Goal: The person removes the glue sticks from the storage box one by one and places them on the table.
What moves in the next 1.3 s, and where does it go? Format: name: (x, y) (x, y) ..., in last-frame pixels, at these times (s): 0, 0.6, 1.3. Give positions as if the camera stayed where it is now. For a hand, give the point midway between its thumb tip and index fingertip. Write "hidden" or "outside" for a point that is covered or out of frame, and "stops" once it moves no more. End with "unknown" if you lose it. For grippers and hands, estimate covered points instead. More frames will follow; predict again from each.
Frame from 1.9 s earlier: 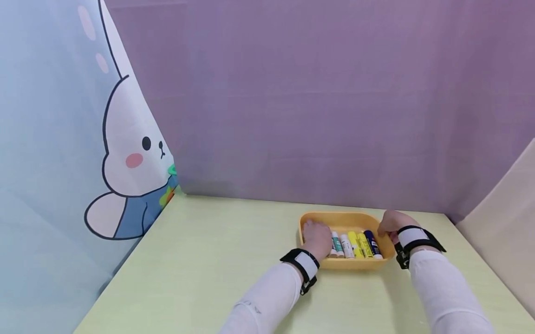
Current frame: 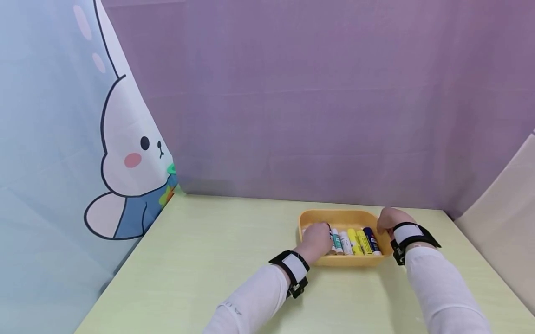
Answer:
left hand: (327, 240) (323, 232) (304, 206)

